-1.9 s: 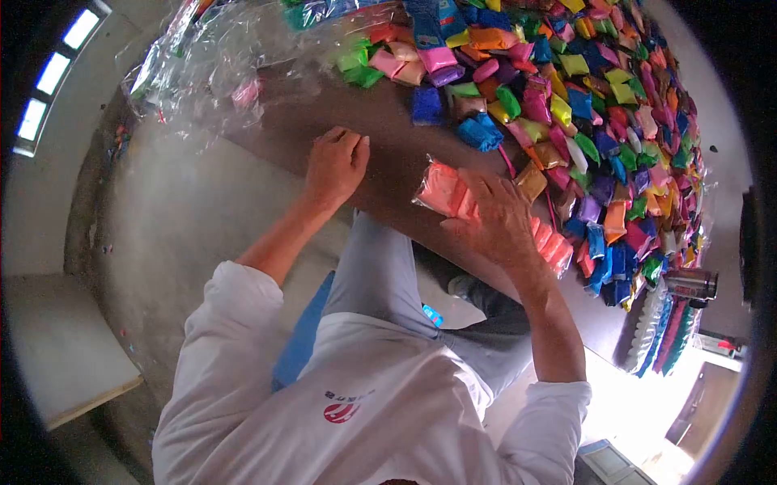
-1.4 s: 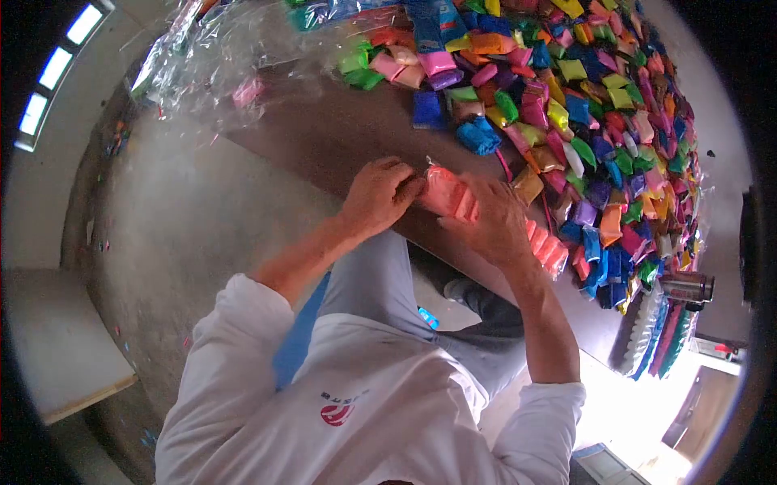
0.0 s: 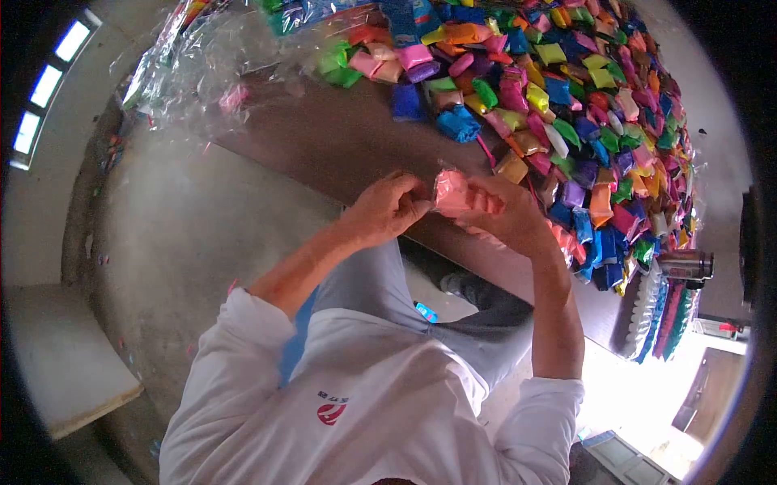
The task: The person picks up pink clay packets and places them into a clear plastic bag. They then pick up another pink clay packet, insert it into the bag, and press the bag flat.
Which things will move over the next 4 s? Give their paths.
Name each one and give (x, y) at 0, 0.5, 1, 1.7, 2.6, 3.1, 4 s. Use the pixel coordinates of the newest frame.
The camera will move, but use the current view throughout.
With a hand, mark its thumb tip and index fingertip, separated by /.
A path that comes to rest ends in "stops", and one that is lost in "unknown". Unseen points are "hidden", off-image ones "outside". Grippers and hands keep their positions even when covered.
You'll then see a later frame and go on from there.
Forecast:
clear plastic bag of pink clay packets: (498, 212) (503, 235) (502, 224) (512, 223) (514, 225) (510, 220) (502, 237)
left hand: (429, 206)/(420, 196) (424, 188)/(419, 182) (438, 189)/(433, 179) (441, 191)/(435, 175) (444, 197)/(441, 185) (442, 201)/(439, 187) (439, 197)/(436, 191)
right hand: (463, 216)/(474, 187) (473, 212)/(467, 203) (484, 185)/(484, 180) (480, 214)/(497, 182) (463, 215)/(473, 190) (483, 216)/(501, 180) (483, 251)/(502, 222)

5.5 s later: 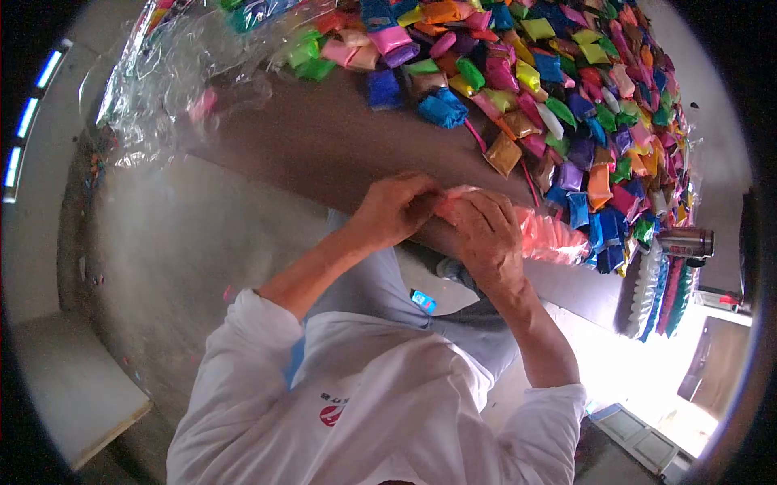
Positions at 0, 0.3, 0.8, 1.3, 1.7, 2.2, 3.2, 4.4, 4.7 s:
left hand: (437, 202)/(437, 193) (433, 202)/(431, 197) (438, 202)/(435, 197) (444, 206)/(429, 196) (439, 195)/(433, 191) (440, 183)/(430, 185) (436, 194)/(436, 189) (441, 204)/(442, 193) (443, 206)/(441, 197)
right hand: (458, 220)/(457, 203) (472, 209)/(471, 197) (452, 222)/(456, 198) (436, 223)/(449, 193) (451, 209)/(461, 185) (456, 220)/(458, 199) (501, 170)/(498, 173) (462, 198)/(460, 189) (465, 200)/(461, 186)

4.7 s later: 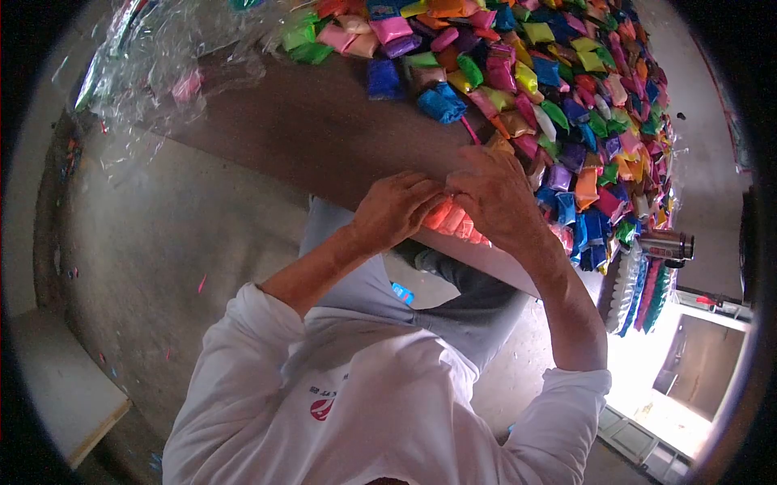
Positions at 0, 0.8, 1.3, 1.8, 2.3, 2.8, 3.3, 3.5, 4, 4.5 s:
pink clay packet: hidden (465, 202) (476, 201) (510, 183) (519, 213) (463, 203) (492, 196) (485, 192) (489, 202) (510, 191)
left hand: (439, 201)/(438, 192) (437, 195)/(435, 189) (439, 197)/(433, 192) (440, 193)/(444, 184) (437, 192)/(435, 188) (435, 211)/(435, 201) (448, 202)/(447, 195) (464, 202)/(464, 196) (451, 198)/(453, 191) (452, 198)/(454, 190)
right hand: (462, 196)/(459, 182) (494, 206)/(493, 201) (503, 205)/(501, 193) (548, 186)/(541, 189) (554, 217)/(544, 219) (493, 199)/(500, 193) (514, 204)/(524, 190) (493, 206)/(518, 188) (511, 211)/(517, 192) (500, 204)/(528, 183)

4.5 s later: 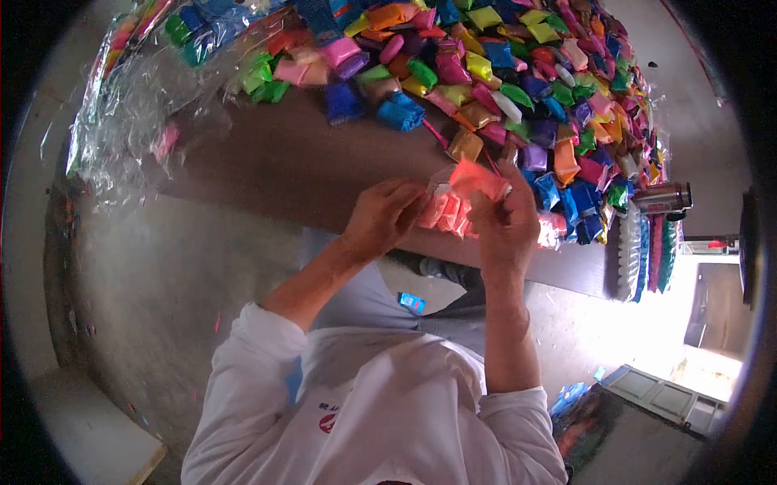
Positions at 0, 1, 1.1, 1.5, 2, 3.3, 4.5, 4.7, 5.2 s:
clear plastic bag of pink clay packets: (489, 219) (478, 206) stops
pink clay packet: (477, 183) (447, 240) (447, 243) (462, 261) (463, 268) (472, 275) stops
left hand: (423, 203)/(423, 194) (451, 240)/(439, 254) (451, 241)/(441, 257) (471, 263)/(458, 271) (473, 271)/(463, 276) (489, 279)/(473, 285) (492, 278)/(477, 284) (486, 276)/(475, 279) (484, 271)/(471, 282)
right hand: (470, 198)/(494, 171) (461, 267)/(478, 247) (472, 270)/(473, 247) (478, 270)/(467, 267) (477, 281)/(465, 275) (479, 284)/(471, 280) (484, 290)/(476, 287) (492, 289)/(483, 286) (494, 291)/(482, 282)

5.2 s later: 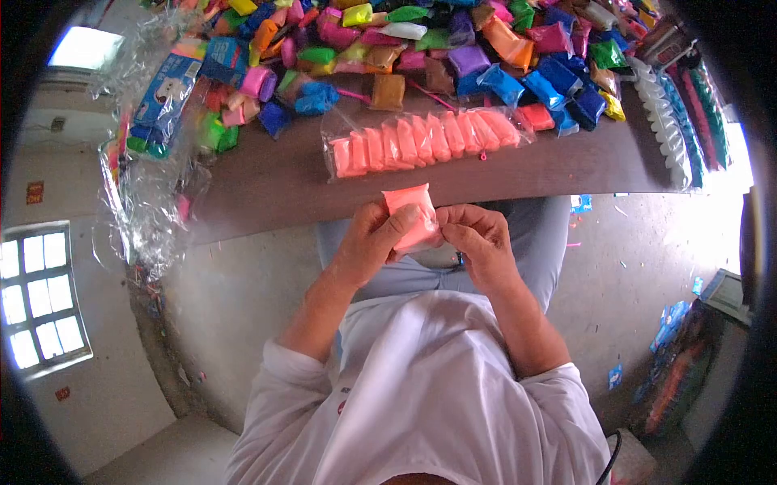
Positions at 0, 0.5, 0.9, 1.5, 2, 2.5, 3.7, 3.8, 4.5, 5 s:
pink clay packet: (412, 216) (419, 218) (420, 220) (422, 221) (420, 222) (419, 220) (415, 221) (412, 218) (402, 218) (394, 177)
left hand: (412, 209)/(419, 225) (427, 211)/(430, 223) (423, 207)/(434, 219) (426, 211)/(429, 226) (424, 208)/(428, 226) (422, 208)/(429, 226) (413, 209)/(420, 229) (410, 206)/(418, 228) (398, 205)/(411, 223) (343, 197)/(358, 228)
right hand: (447, 227)/(431, 221) (441, 225)/(434, 223) (452, 222)/(436, 227) (444, 227)/(438, 230) (447, 226)/(438, 233) (445, 228)/(438, 232) (445, 232)/(432, 231) (447, 230)/(432, 230) (441, 238)/(445, 214) (406, 187)/(411, 165)

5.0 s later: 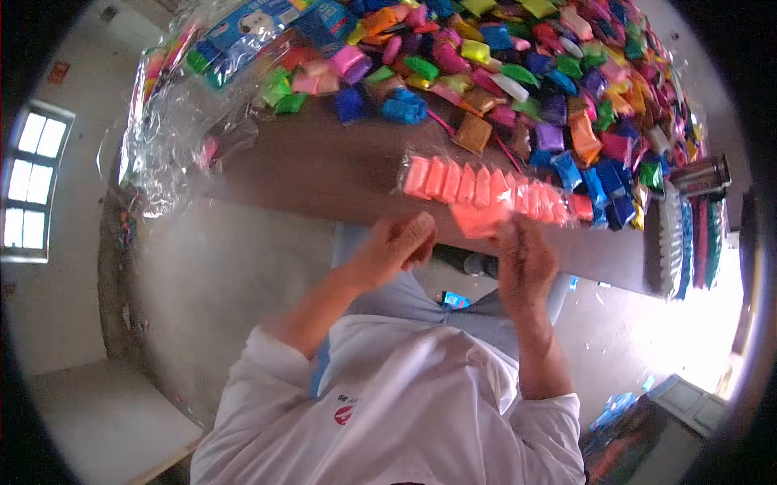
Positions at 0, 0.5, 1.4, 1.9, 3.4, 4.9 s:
clear plastic bag of pink clay packets: (488, 189) (488, 190) (502, 201) (502, 211) (505, 209) (496, 211)
pink clay packet: (480, 219) (475, 167) (468, 195) (462, 238) (438, 217) (422, 219)
left hand: (432, 219)/(425, 251) (404, 138)/(395, 147) (431, 168)/(427, 168) (431, 213)/(424, 196) (425, 211)/(422, 197) (403, 202)/(400, 198)
right hand: (487, 232)/(497, 215) (498, 152)/(500, 156) (488, 196)/(494, 189) (480, 241)/(489, 233) (446, 233)/(458, 224) (423, 232)/(431, 219)

